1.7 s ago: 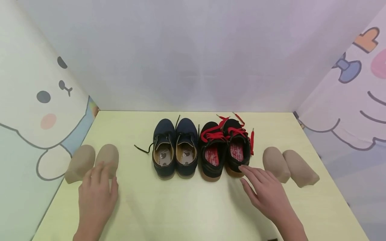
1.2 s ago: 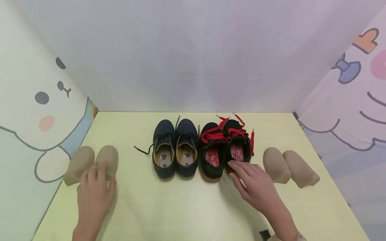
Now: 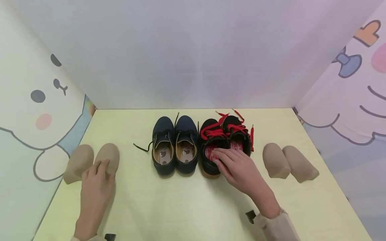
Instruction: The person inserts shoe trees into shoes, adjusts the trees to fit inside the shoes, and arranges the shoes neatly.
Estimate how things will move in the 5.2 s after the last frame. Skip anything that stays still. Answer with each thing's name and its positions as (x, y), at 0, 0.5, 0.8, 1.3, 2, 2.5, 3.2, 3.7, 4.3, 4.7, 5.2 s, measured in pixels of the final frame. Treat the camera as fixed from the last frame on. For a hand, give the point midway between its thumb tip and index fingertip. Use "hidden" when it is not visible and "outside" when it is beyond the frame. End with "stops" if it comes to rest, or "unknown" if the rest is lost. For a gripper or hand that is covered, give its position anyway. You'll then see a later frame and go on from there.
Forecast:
beige cardboard shoe tree: (107, 159) (112, 162) (114, 164) (123, 166) (132, 166) (140, 166) (155, 166) (159, 168) (163, 164) stops
left hand: (106, 170) (108, 175) (112, 177) (118, 176) (129, 175) (137, 174) (151, 172) (155, 172) (159, 168) (161, 165) (161, 163)
right hand: (214, 160) (212, 159) (207, 157) (198, 153) (190, 149) (182, 146) (175, 142) (172, 142) (168, 141) (168, 141) (165, 140)

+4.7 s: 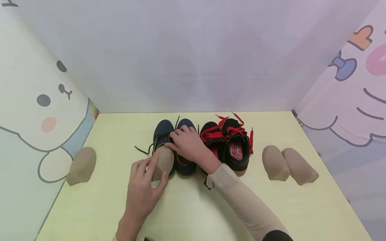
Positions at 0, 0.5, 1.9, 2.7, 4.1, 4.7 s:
beige cardboard shoe tree: (163, 163) (164, 161) (163, 158) (164, 156) stops
left hand: (160, 165) (161, 163) (165, 159) (166, 155) (166, 156) (158, 156)

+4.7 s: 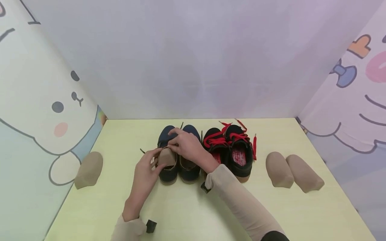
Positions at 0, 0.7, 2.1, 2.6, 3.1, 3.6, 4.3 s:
left hand: (162, 160) (159, 163) (161, 153) (162, 150) (167, 153) (166, 151) (164, 151)

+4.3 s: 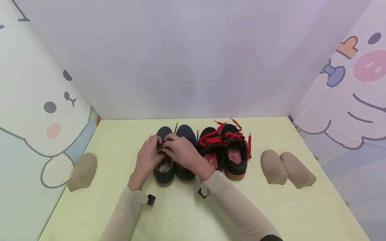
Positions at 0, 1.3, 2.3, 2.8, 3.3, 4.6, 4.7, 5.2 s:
left hand: (161, 150) (160, 150) (161, 149) (160, 149) (159, 149) (138, 159) (133, 160) (106, 166)
right hand: (162, 151) (164, 151) (165, 150) (165, 153) (165, 153) (181, 151) (182, 150) (186, 148)

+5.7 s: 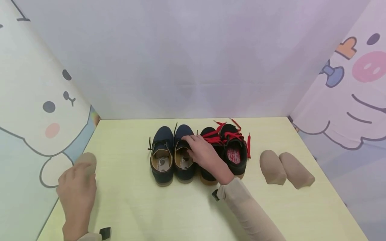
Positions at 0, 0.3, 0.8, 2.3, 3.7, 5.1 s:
beige cardboard shoe tree: (83, 169) (83, 169) (83, 170) (89, 171) (120, 165) (157, 167)
left hand: (87, 173) (78, 177) (75, 179) (82, 179) (112, 174) (151, 173)

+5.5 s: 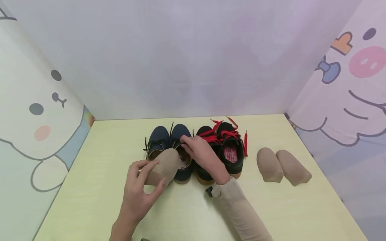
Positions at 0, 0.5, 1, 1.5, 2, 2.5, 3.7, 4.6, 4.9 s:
beige cardboard shoe tree: (163, 167) (172, 168) (180, 164) (183, 162) (183, 162) (182, 159) stops
left hand: (160, 173) (172, 171) (183, 165) (187, 161) (188, 159) (185, 158) (186, 158) (182, 158) (182, 158)

